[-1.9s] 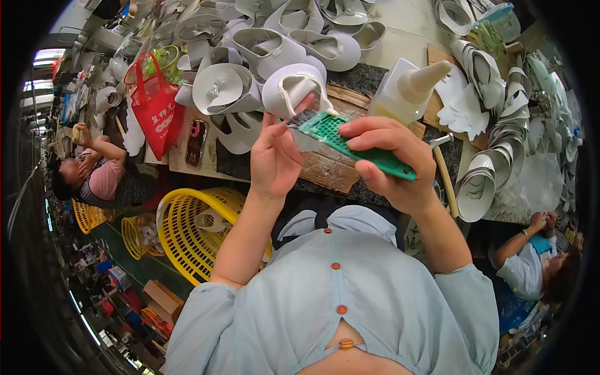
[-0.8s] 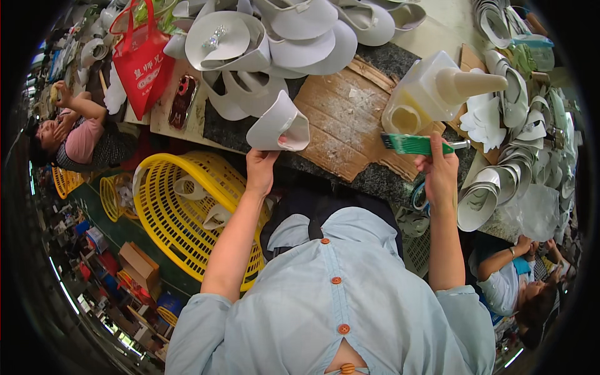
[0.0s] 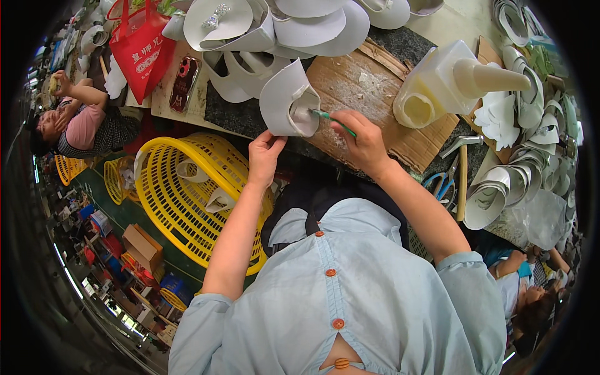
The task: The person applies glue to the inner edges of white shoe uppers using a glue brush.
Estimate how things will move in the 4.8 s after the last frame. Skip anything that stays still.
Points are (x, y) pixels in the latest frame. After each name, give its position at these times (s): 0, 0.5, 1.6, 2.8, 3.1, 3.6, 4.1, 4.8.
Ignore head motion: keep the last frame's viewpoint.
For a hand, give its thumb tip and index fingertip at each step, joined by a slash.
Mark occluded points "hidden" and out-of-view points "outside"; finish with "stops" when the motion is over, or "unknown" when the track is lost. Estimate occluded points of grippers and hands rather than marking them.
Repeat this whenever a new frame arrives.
green glue brush: (333, 121) (347, 120) (396, 129) (338, 129) (341, 142) (368, 140) (433, 126) (447, 122)
white shoe upper: (289, 101) (287, 92) (286, 109) (304, 144) (310, 148) (300, 144) (305, 119) (307, 120)
left hand: (285, 136)/(288, 128) (284, 136)/(284, 128) (268, 116)/(267, 90) (295, 144)/(297, 137) (296, 146)/(292, 138) (265, 128)/(263, 123) (284, 119)/(279, 105) (299, 135)/(290, 135)
right hand: (334, 127)/(334, 118) (352, 118)/(351, 115) (415, 125)/(412, 126) (337, 132)/(333, 123) (339, 139)/(334, 131) (371, 144)/(370, 135) (444, 128)/(442, 121) (463, 120)/(451, 115)

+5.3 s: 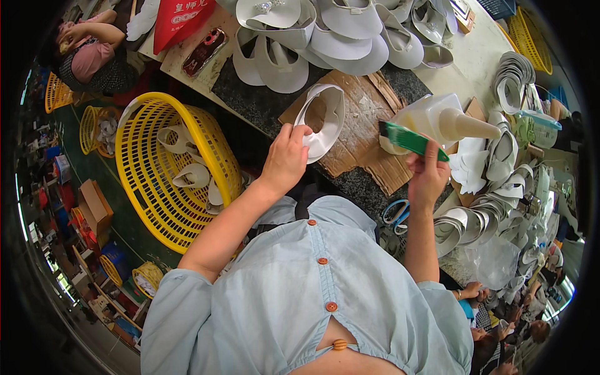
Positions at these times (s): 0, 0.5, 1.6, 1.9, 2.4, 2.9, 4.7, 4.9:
green glue brush: (411, 141) (342, 135) (350, 143) (435, 158) (427, 153) (363, 135) (296, 82) (298, 86)
white shoe upper: (319, 122) (316, 123) (342, 117) (332, 112) (342, 113) (343, 108) (205, 201) (204, 203)
left hand: (306, 149)/(308, 131) (301, 145)/(303, 124) (311, 135)/(319, 116) (302, 126)/(308, 109) (314, 126)/(321, 110) (313, 126)/(321, 108) (219, 208)/(212, 203) (216, 212)/(212, 212)
right hand: (434, 141)/(421, 136) (339, 141)/(338, 134) (353, 156)/(357, 141) (444, 164)/(444, 155) (445, 162)/(433, 155) (376, 143)/(377, 128) (307, 71)/(306, 72) (309, 77)/(306, 76)

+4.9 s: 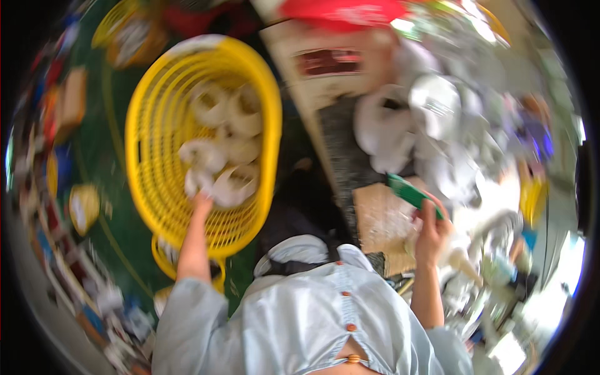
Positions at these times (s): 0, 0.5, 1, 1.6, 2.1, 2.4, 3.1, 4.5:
green glue brush: (412, 195) (442, 234) (443, 264) (440, 254) (430, 188) (429, 247) (415, 272) (443, 285)
white shoe upper: (434, 108) (434, 108) (435, 114) (431, 115) (439, 97) (382, 132) (414, 206) (440, 239)
left hand: (207, 197)/(201, 193) (328, 92)/(327, 85) (429, 127)/(427, 124) (426, 153)/(424, 138) (431, 105)/(433, 90) (357, 146)/(367, 133) (409, 200)/(406, 198) (447, 229)/(447, 222)
right hand: (429, 201)/(423, 192) (451, 244)/(446, 235) (448, 274)/(445, 265) (447, 257)/(447, 252) (440, 182)/(435, 182) (446, 244)/(441, 238) (424, 278)/(420, 275) (433, 294)/(449, 290)

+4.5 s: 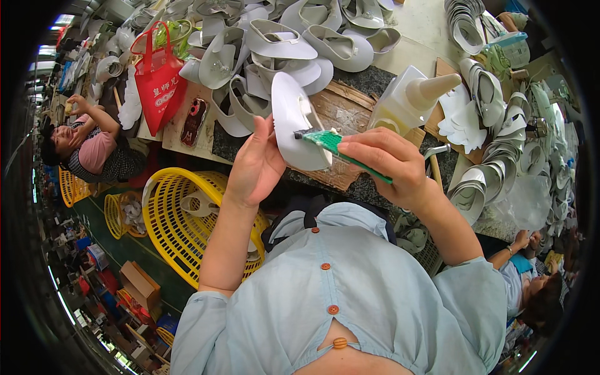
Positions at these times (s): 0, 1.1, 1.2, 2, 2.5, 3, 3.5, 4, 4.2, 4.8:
green glue brush: (339, 150) (394, 143) (413, 142) (404, 129) (393, 112) (366, 115) (374, 123) (374, 135) (413, 132) (349, 138)
white shoe upper: (300, 124) (311, 127) (316, 132) (339, 123) (309, 104) (298, 109) (283, 104) (286, 114) (280, 139) (289, 159)
left hand: (267, 121)/(292, 107) (287, 121)/(294, 107) (292, 121)/(301, 110) (320, 110)/(334, 103) (315, 122)/(317, 98) (273, 114)/(285, 95) (250, 116)/(262, 97) (249, 118)/(260, 103) (249, 128)/(264, 118) (279, 131)/(285, 136)
right hand: (355, 167)/(346, 147) (402, 144)/(401, 138) (413, 145)/(412, 143) (405, 134)/(409, 132) (396, 105)/(397, 109) (369, 105)/(371, 105) (390, 112)/(386, 117) (401, 117)/(393, 126) (423, 122)/(417, 130) (359, 135)/(353, 134)

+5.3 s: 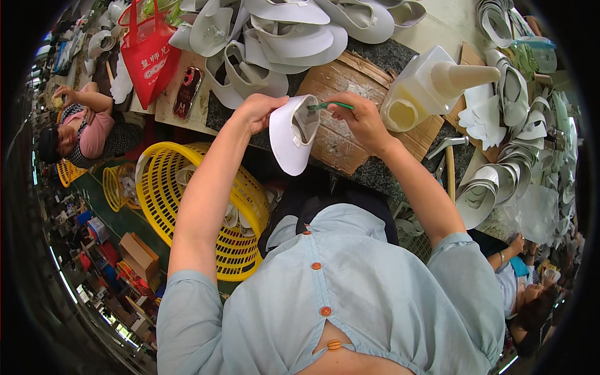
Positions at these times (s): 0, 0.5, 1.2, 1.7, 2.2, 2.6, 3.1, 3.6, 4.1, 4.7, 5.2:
green glue brush: (331, 106) (337, 118) (361, 122) (326, 116) (394, 133) (405, 142) (424, 137) (422, 140) (332, 128) (360, 140) (412, 135)
white shoe upper: (294, 133) (307, 141) (284, 122) (301, 115) (287, 96) (299, 124) (293, 131) (303, 127) (312, 132) (300, 136) (276, 127)
left hand: (288, 96)/(293, 105) (293, 116)/(295, 126) (264, 111)/(271, 118) (286, 105)/(289, 110) (270, 112)/(270, 107) (296, 131)/(286, 123) (273, 135)/(260, 123) (289, 129)/(279, 124) (304, 138)/(294, 132) (281, 150)/(274, 145) (232, 120)/(231, 115)
right hand: (331, 114)/(328, 108) (341, 112)/(340, 113) (365, 120)/(363, 117) (324, 118)/(323, 109) (400, 133)/(393, 129) (417, 140)/(409, 134) (437, 136)/(429, 131) (437, 129)/(427, 131) (332, 130)/(327, 122) (372, 135)/(361, 137) (443, 136)/(421, 126)

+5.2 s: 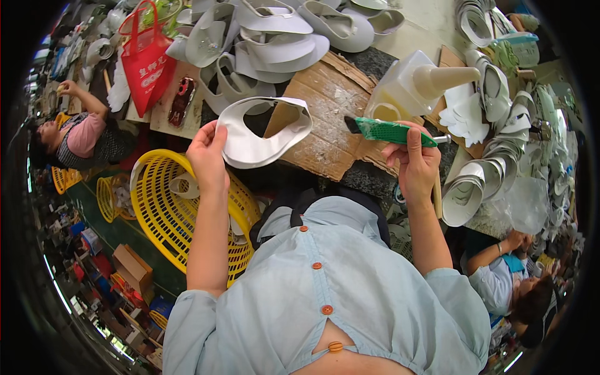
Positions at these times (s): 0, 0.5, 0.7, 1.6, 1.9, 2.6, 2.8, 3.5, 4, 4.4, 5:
green glue brush: (389, 132) (288, 106) (296, 140) (313, 115) (290, 121) (277, 131) (285, 124) (397, 127) (392, 107) (404, 111) (405, 143)
white shoe upper: (263, 131) (263, 113) (259, 114) (187, 171) (162, 217) (200, 218) (181, 219) hidden hidden hidden hidden
white shoe upper: (272, 15) (272, 15) (272, 15) (272, 15) (272, 15) (272, 15) (272, 15) (281, 40) (217, 50) (237, 88) (291, 110)
left hand: (223, 126)/(222, 122) (218, 117)/(223, 109) (218, 119)/(224, 111) (182, 174)/(182, 168) (163, 220)/(160, 218) (209, 221)/(204, 222) (172, 190)/(165, 190) (277, 24)/(280, 16) (196, 45)/(209, 42) (197, 78)/(214, 74) (260, 99)/(279, 94)
right hand: (418, 129)/(398, 124) (305, 116)/(294, 103) (302, 142)/(296, 127) (322, 96)/(315, 106) (287, 98)/(293, 109) (273, 112)/(278, 120) (287, 108)/(291, 116) (415, 119)/(404, 126) (409, 96)/(400, 98) (417, 101)/(411, 104) (420, 137)/(411, 136)

